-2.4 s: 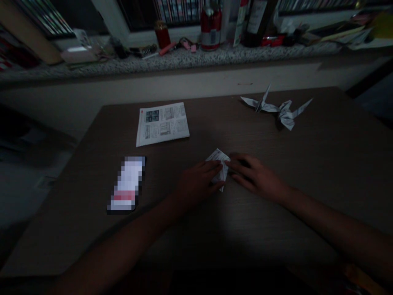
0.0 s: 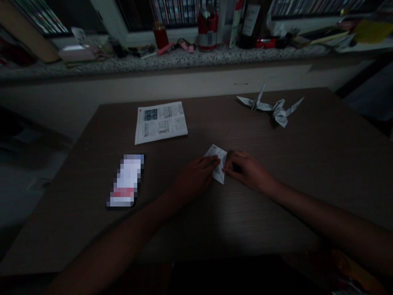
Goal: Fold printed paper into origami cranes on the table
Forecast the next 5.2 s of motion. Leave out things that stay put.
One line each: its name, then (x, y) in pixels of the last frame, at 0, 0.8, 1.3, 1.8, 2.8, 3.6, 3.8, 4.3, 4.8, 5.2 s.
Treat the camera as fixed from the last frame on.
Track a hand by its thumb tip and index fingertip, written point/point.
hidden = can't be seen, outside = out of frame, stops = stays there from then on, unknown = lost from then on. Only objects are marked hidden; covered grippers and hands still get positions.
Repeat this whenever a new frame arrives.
right hand: (225, 170)/(227, 170) (230, 169)/(223, 160) (224, 168)/(218, 157) (222, 168)/(217, 156) (223, 167)/(217, 155) (236, 197)/(221, 188) (237, 194)/(223, 181) stops

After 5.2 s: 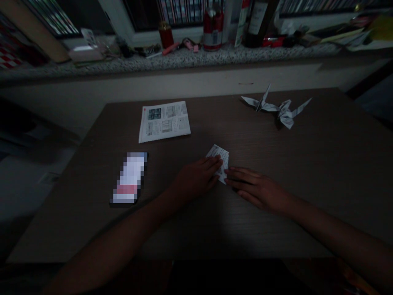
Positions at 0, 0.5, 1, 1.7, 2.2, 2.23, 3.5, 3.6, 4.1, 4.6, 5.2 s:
left hand: (218, 178)/(223, 162) (218, 178)/(223, 163) (225, 182)/(224, 163) (226, 183)/(224, 162) (220, 180)/(223, 162) (219, 179)/(222, 162) (212, 166)/(210, 163) (213, 165)/(211, 161) (214, 164)/(213, 159) (213, 180)/(217, 170) (217, 188)/(220, 170)
right hand: (238, 193)/(225, 182) (239, 193)/(224, 181) (238, 189)/(225, 180) (234, 166)/(224, 154) (231, 174)/(222, 165) (231, 173)/(222, 166) (229, 181)/(222, 174) (228, 181)/(222, 174) (229, 183)/(218, 175) (230, 183)/(219, 175) (227, 175)/(219, 164)

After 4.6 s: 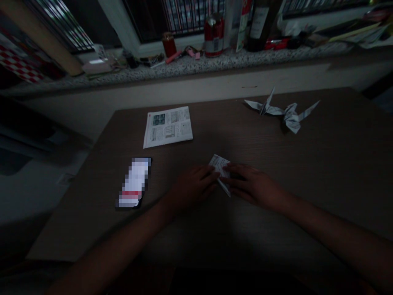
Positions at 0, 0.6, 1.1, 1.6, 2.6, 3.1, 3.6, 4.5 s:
left hand: (215, 185)/(220, 176) (219, 194)/(223, 175) (221, 195)/(223, 175) (223, 196)/(225, 175) (224, 197)/(224, 172) (224, 197)/(224, 173) (223, 195)/(224, 174) (217, 207)/(228, 189)
right hand: (232, 189)/(222, 180) (230, 181)/(222, 169) (229, 180)/(222, 168) (230, 181)/(222, 170) (229, 181)/(220, 170) (229, 181)/(220, 169) stops

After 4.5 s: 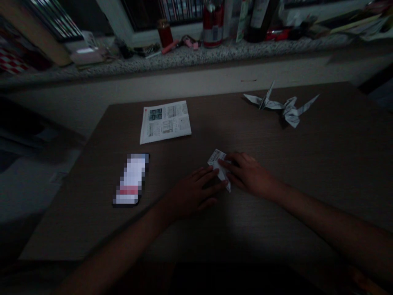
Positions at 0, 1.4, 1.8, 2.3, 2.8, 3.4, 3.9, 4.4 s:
left hand: (217, 202)/(228, 184) (216, 204)/(225, 181) (216, 205)/(227, 186) (216, 205)/(229, 185) (218, 206)/(228, 189) (219, 209)/(234, 196) (215, 207)/(226, 184) (213, 191)/(224, 181)
right hand: (228, 175)/(219, 162) (229, 181)/(219, 163) (228, 179)/(219, 162) (228, 179)/(218, 163) (228, 178)/(219, 162) (228, 178)/(218, 163) (228, 188)/(219, 163) (227, 187)/(219, 163)

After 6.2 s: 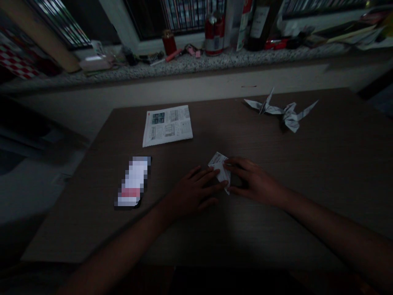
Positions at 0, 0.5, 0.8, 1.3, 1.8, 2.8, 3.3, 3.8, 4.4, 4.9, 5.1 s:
left hand: (217, 202)/(227, 184) (215, 203)/(225, 184) (216, 202)/(225, 184) (216, 200)/(225, 183) (213, 199)/(223, 183) (202, 176)/(210, 164) (213, 188)/(220, 174) (216, 180)/(220, 173) (214, 171)/(215, 158) (216, 170)/(216, 160) (217, 170)/(215, 159)
right hand: (229, 188)/(222, 167) (230, 189)/(221, 172) (230, 189)/(222, 171) (230, 189)/(221, 171) (228, 188)/(221, 171) (227, 189)/(220, 171) (229, 179)/(221, 171) (228, 165)/(227, 166) (226, 164)/(223, 158) (226, 165)/(223, 154) (226, 165)/(225, 164)

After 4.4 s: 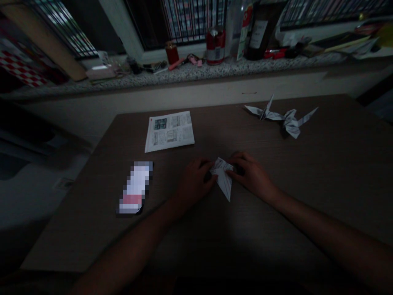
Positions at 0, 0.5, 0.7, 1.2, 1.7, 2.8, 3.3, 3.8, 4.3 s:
partly folded kite-shaped printed paper: (223, 175) (223, 180) (223, 179) (222, 180) (223, 182) (224, 187) stops
left hand: (216, 176)/(217, 164) (219, 176)/(218, 166) (220, 175)/(218, 165) (221, 174)/(219, 170) (222, 175)/(219, 173) (217, 175)/(222, 173) (222, 173)/(220, 171) (221, 175)/(219, 173) (222, 175)/(220, 175)
right hand: (228, 170)/(225, 163) (228, 171)/(225, 160) (228, 171)/(227, 169) (227, 173)/(226, 172) (227, 174)/(226, 175) (230, 171)/(224, 170) (228, 175)/(225, 167) (226, 175)/(225, 176) (225, 177)/(224, 176)

